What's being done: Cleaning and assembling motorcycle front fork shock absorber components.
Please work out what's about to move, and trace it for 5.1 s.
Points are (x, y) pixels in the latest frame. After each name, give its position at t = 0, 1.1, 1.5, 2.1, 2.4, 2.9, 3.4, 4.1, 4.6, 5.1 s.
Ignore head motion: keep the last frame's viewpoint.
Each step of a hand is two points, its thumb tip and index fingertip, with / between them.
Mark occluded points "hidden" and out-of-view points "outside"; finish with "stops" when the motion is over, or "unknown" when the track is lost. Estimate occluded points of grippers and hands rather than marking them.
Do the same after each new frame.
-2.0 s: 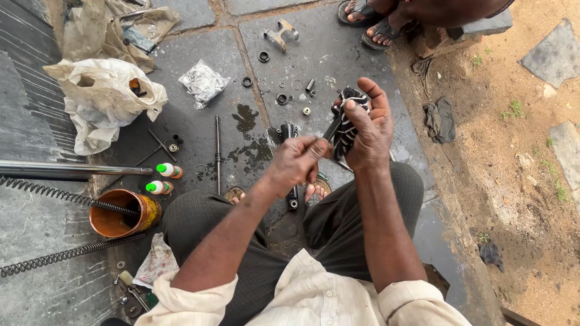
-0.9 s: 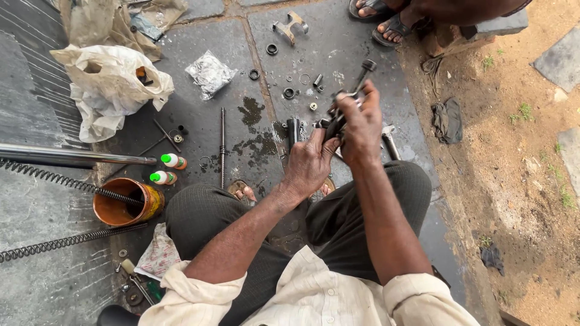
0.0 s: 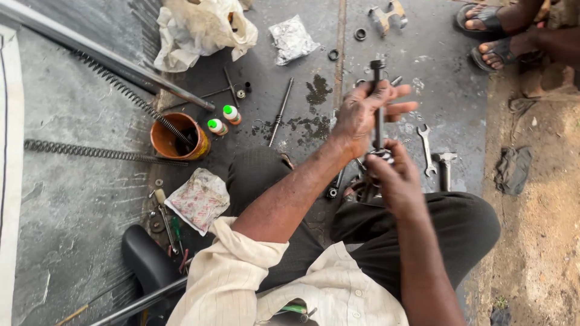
short metal damper rod: (379, 107) (272, 105) (344, 85) (356, 78) (352, 76) (365, 72) stops
black and white striped rag: (373, 174) (299, 152) (342, 144) (352, 146) (348, 144) (365, 139) (376, 123) (388, 155) (457, 118) (392, 151)
small metal sleeve: (396, 81) (396, 81) (396, 81) (396, 81) (396, 81) (396, 81) (373, 84) (418, 93) (434, 123) (463, 136)
left hand: (381, 82)/(393, 84) (391, 134)/(373, 115) (373, 153)/(361, 134) (372, 175)/(358, 158) (374, 176)/(359, 167) (365, 165)/(354, 160) (356, 169)/(348, 151) (389, 144)/(385, 100) (385, 141)/(393, 112) (385, 155)/(393, 148)
right hand: (370, 157)/(374, 147) (295, 132)/(301, 132) (350, 115)/(356, 121) (359, 112)/(366, 118) (349, 116)/(359, 117) (375, 116)/(381, 117) (371, 110)/(382, 100) (391, 133)/(387, 104) (446, 142)/(465, 109) (382, 160)/(395, 136)

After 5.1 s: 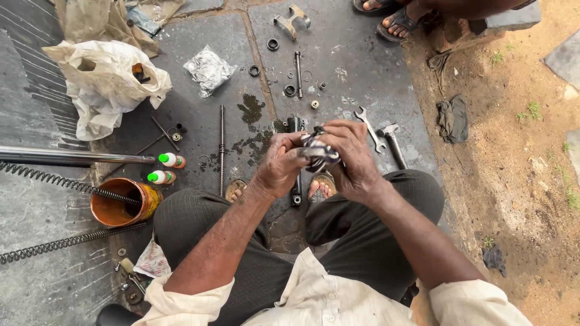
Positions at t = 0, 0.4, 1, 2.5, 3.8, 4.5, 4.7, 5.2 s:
black and white striped rag: (319, 153) (325, 138) (315, 154) (325, 140) (325, 141) (326, 142) (323, 161) (336, 146)
small metal sleeve: (305, 145) (308, 144) hidden hidden (311, 154) (314, 148) (315, 147) (325, 151)
left hand: (313, 159)/(324, 147) (298, 156)/(319, 142) (311, 168)/(322, 138) (313, 149)/(306, 123) (318, 161)/(307, 122) (329, 166)/(322, 125) (315, 152)/(308, 115) (330, 164)/(320, 124)
right hand: (314, 164)/(316, 138) (338, 145)/(332, 122) (316, 157)/(314, 128) (326, 140)/(324, 127) (339, 135)/(321, 130) (335, 118)/(321, 132) (327, 147)/(317, 165) (337, 141)/(330, 139)

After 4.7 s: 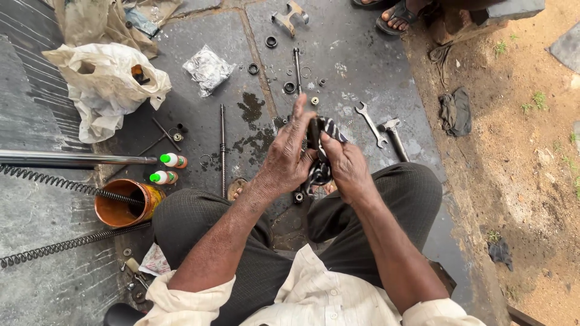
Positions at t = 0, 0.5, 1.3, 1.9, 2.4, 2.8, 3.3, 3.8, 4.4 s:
black and white striped rag: (324, 152) (337, 136) (332, 152) (317, 139) (322, 152) (318, 150) (318, 145) (318, 149) (315, 152)
small metal sleeve: (314, 132) (324, 133) (317, 118) (311, 122) (316, 121) (317, 115) (319, 118) stops
left hand: (316, 143)/(308, 105) (331, 155)/(320, 114) (302, 115)/(310, 118) (298, 114)/(309, 115) (306, 116)/(314, 117) (308, 111)/(317, 111) (311, 113)/(317, 113) (309, 113)/(317, 115) (307, 115)/(313, 117)
right hand: (328, 138)/(319, 157) (337, 131)/(331, 130) (342, 128)/(341, 130) (324, 132)/(326, 124) (327, 136)/(331, 129) (332, 125)/(333, 119) (335, 125)/(338, 117) (330, 130)/(333, 118) (332, 135)/(331, 123)

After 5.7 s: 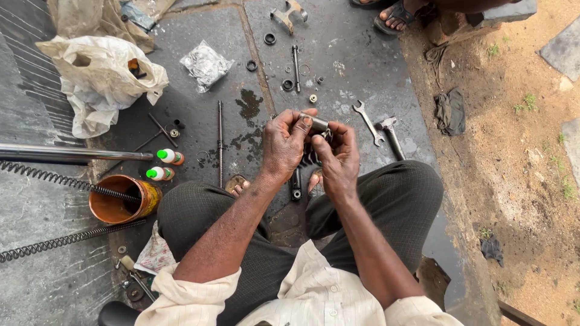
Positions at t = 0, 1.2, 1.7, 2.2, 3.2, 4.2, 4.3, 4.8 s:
black and white striped rag: (314, 149) (326, 153) (321, 153) (317, 150) (328, 149) (327, 159) (326, 161) (322, 150)
small metal sleeve: (314, 122) (323, 126) (319, 121) (319, 120) (321, 118) (320, 125) (323, 127) (333, 132)
left hand: (309, 117)/(314, 115) (314, 121)/(315, 125) (310, 111)/(314, 105) (311, 108)/(314, 106) (334, 129)/(329, 112) (336, 133)/(329, 120) (338, 135)/(330, 122) (334, 137)/(335, 122)
right hand: (322, 134)/(324, 129) (334, 129)/(333, 115) (335, 128)/(338, 123) (328, 145)/(329, 137) (343, 137)/(341, 133) (338, 140)/(335, 137) (340, 142)/(336, 138) (341, 137)/(346, 124)

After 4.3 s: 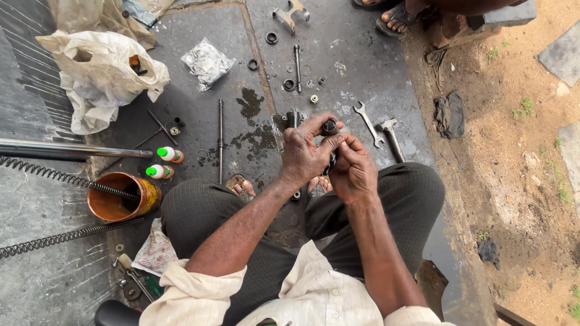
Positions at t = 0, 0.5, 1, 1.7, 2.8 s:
black and white striped rag: (331, 161) (327, 150) (284, 148) (353, 121) (333, 151)
small metal sleeve: (329, 127) (339, 132) (341, 132) (336, 134) hidden
left hand: (344, 135)/(336, 122) (339, 138)/(340, 122) (330, 135)/(338, 120) (340, 146)/(339, 119) (328, 149)/(339, 146)
right hand: (344, 142)/(341, 139) (347, 137)/(352, 125) (345, 134)/(348, 130) (356, 115)/(374, 81) (339, 149)/(338, 134)

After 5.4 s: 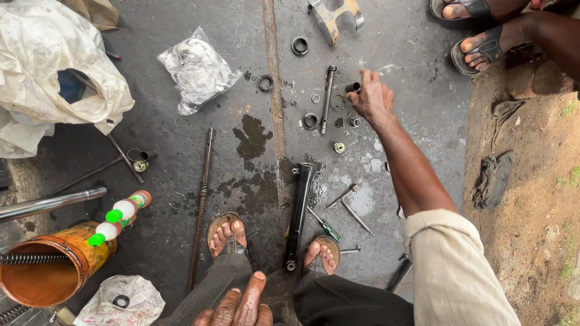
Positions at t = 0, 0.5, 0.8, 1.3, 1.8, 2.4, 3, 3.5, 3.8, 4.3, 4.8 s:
black and white striped rag: hidden hidden hidden hidden (455, 319) (387, 286) outside outside outside (385, 310) (360, 294)
small metal sleeve: (353, 88) (366, 80) stops
thin wire retaining ring: (337, 102) (337, 102) (331, 95) (352, 203) hidden hidden hidden hidden hidden hidden hidden
right hand: (352, 93)/(362, 76) (340, 100)/(343, 102) (343, 94)/(346, 96) (372, 140)/(379, 138) (467, 292)/(471, 272) (395, 289)/(397, 275) outside/(428, 317) outside outside (416, 310)/(393, 284) (380, 296)/(381, 283)

